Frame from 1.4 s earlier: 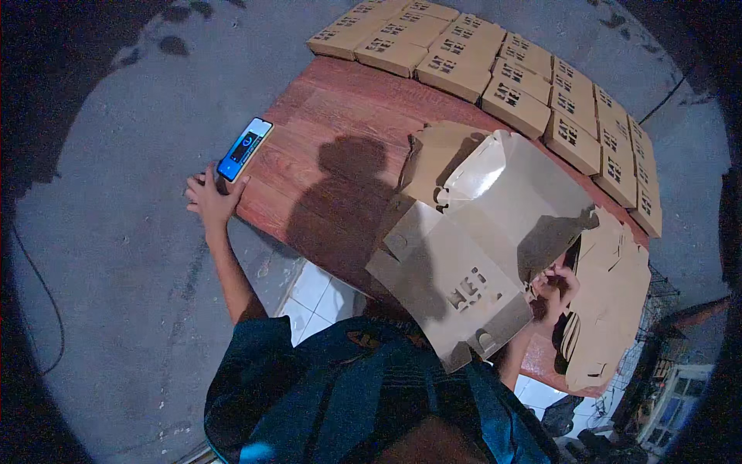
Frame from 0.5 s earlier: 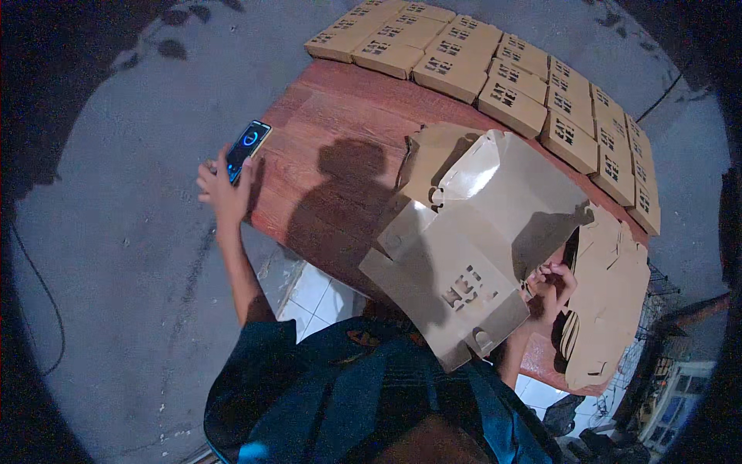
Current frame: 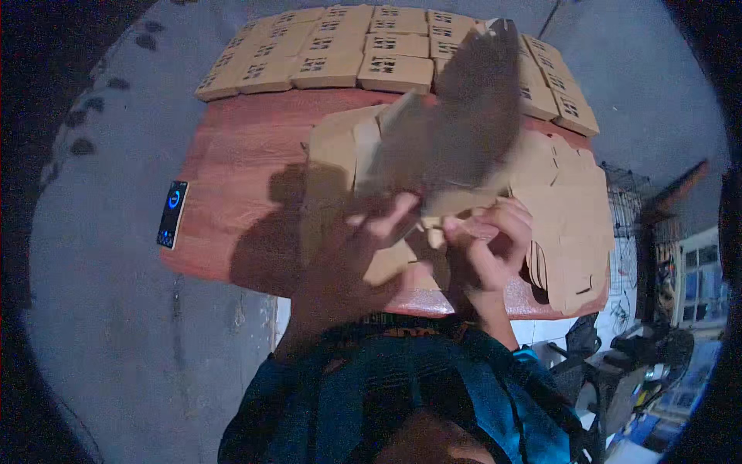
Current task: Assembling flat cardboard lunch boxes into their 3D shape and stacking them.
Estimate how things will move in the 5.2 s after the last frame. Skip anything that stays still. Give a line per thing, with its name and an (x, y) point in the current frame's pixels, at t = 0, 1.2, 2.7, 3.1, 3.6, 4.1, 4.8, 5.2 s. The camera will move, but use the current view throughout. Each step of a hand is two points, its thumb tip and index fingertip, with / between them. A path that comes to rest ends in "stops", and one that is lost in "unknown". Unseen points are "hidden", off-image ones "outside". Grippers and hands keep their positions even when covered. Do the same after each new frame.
brown cardboard lunch box: (446, 145) (374, 43) (342, 142) (314, 92) (363, 67) (399, 98) (412, 134) (418, 136)
left hand: (428, 278)/(426, 199) outside (315, 30)/(344, 25) (311, 51)/(351, 54) (364, 42)/(385, 28) (401, 70)/(407, 50) (408, 97)/(409, 99) (414, 101)/(412, 101)
right hand: (448, 223)/(460, 232) outside (403, 36)/(434, 14) (357, 54)/(397, 7) (360, 89)/outside (410, 51)/(409, 28) (440, 109)/(436, 87) (448, 113)/(442, 89)

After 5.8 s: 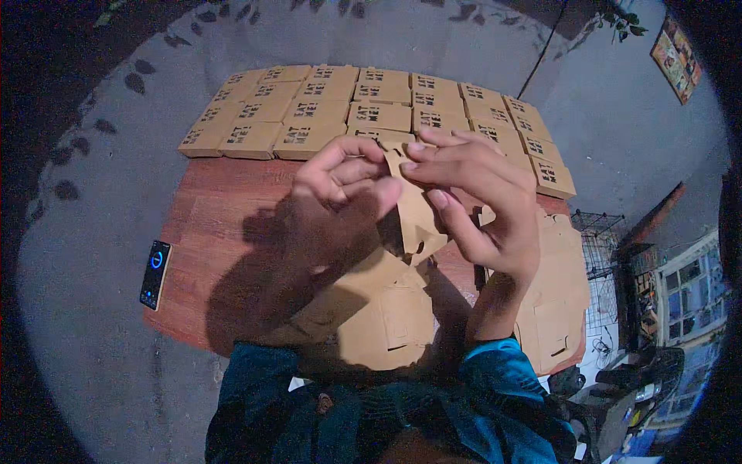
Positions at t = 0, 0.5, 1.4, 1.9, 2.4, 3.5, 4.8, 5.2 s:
brown cardboard lunch box: (408, 226) (403, 238) (374, 220) (414, 84) (336, 116) (358, 107) (359, 182) (353, 163)
left hand: (390, 181)/(382, 157) (392, 198)/(368, 187) (423, 317)/(447, 305) (391, 204)/(411, 155) (374, 173)/(374, 168) (375, 172)/(369, 131) (341, 175)/(347, 156) (351, 186)/(373, 146)
right hand: (437, 192)/(417, 168) (443, 210)/(427, 182) (462, 195)/(452, 166) (497, 149)/(508, 149) (399, 187)/(412, 167) (397, 156)/(419, 96) (386, 178)/(390, 159) (397, 163)/(401, 155)

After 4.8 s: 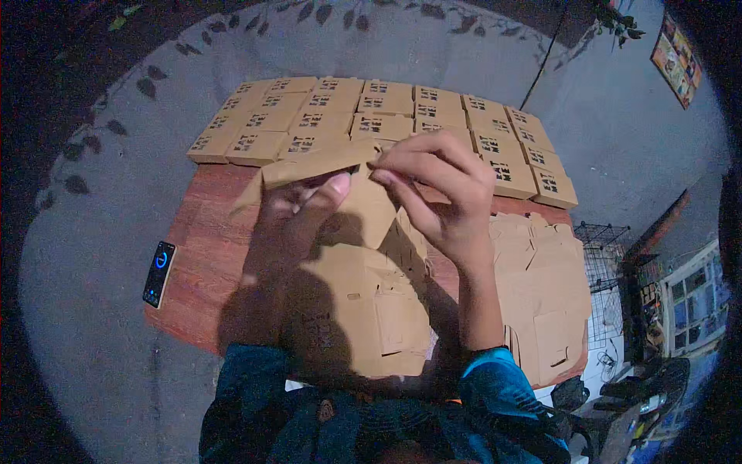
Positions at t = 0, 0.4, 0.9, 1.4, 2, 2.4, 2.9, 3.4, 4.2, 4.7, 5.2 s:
brown cardboard lunch box: (354, 186) (349, 167) (335, 154) (321, 155) (362, 162) (365, 182) (374, 178) (364, 180) (363, 179) (320, 144) (279, 161)
left hand: (337, 178)/(344, 162) (346, 188)/(369, 152) (332, 168)/(333, 126) (367, 185)/(356, 156) (387, 221)/(389, 190) (347, 146)/(367, 149) (361, 151)/(361, 144) (360, 155)/(363, 146) (360, 157)/(362, 147) (359, 160)/(359, 148) (347, 156)/(351, 143)
right hand: (379, 182)/(383, 163) (391, 168)/(395, 160) (379, 166)/(375, 144) (410, 211)/(394, 180) (393, 181)/(403, 162) (408, 179)/(410, 166) (403, 153)/(410, 147) (390, 150)/(397, 143) (380, 161)/(389, 152) (381, 165)/(385, 149) (371, 171)/(379, 149)

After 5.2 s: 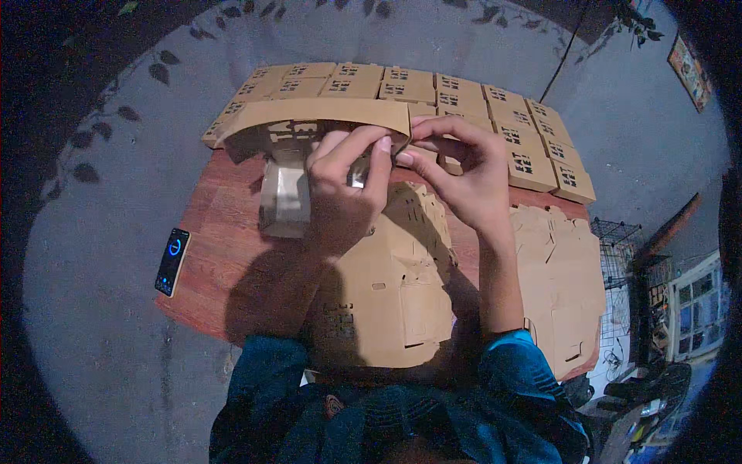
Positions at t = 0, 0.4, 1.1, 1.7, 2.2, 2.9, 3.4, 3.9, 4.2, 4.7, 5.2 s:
brown cardboard lunch box: (307, 145) (320, 130) (340, 118) (372, 87) (375, 67) (359, 85) (362, 81) (315, 159) (318, 149) (404, 141) (404, 158)
left hand: (379, 141)/(383, 129) (378, 141)/(385, 133) (270, 96)/(290, 90) (373, 160)/(395, 139) (377, 134)/(370, 124) (401, 149)/(397, 136) (401, 145)/(405, 126) (396, 160)/(402, 137) (394, 154)/(395, 123) (396, 306)/(422, 264) (195, 290)/(162, 270)
right hand: (404, 158)/(412, 136) (403, 154)/(419, 108) (412, 160)/(418, 118) (417, 133)/(415, 118) (419, 138)/(421, 133) (419, 145)/(429, 132) (423, 148)/(431, 129) (412, 166)/(421, 145) (402, 171)/(428, 104) (466, 153)/(454, 99) (495, 165)/(471, 111)

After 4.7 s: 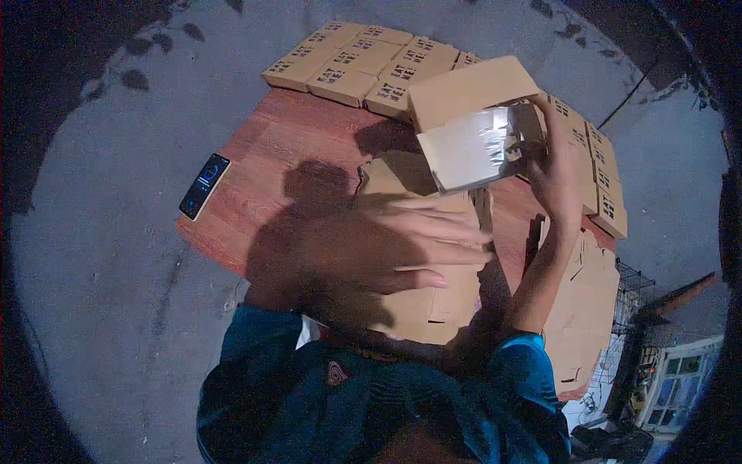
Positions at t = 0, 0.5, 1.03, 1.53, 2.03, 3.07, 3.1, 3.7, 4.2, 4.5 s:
brown cardboard lunch box: (478, 122) (477, 138) (484, 146) stops
left hand: (438, 276)/(475, 241) (219, 220)/(189, 193) (222, 223)/(195, 189) (218, 219)/(185, 188) (208, 227)/(174, 209) (207, 226)/(175, 206) (208, 226)/(175, 205) (210, 223)/(188, 190) (209, 226)/(181, 196) (207, 224)/(178, 197)
right hand: (532, 151)/(535, 97) (557, 170)/(549, 113) (563, 180)/(560, 118) (565, 178)/(557, 118) (561, 177)/(556, 120) (557, 176)/(559, 121) (559, 176)/(560, 120) (557, 177)/(554, 122) (562, 173)/(559, 120) (562, 169)/(559, 118)

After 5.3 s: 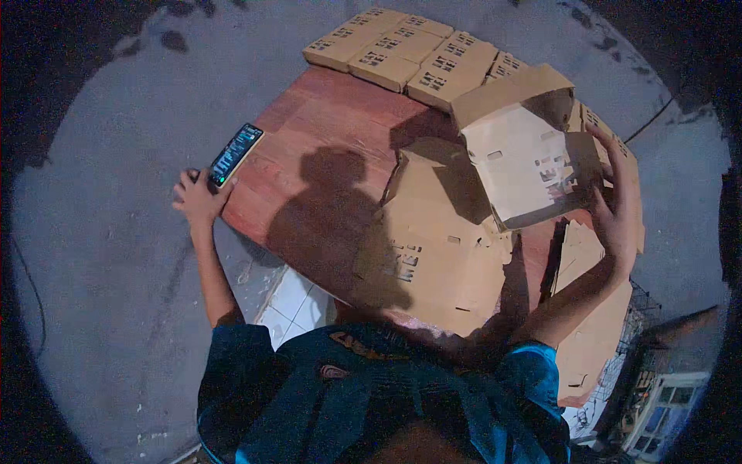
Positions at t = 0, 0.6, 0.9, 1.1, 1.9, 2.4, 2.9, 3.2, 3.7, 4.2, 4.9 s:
brown cardboard lunch box: (524, 145) (530, 149) (530, 148) (532, 149) (533, 148) (537, 149) stops
right hand: (593, 179)/(594, 129) (596, 183)/(599, 132) (598, 184)/(601, 132) (598, 186)/(601, 133) (601, 186)/(602, 135) (602, 193)/(607, 138) stops

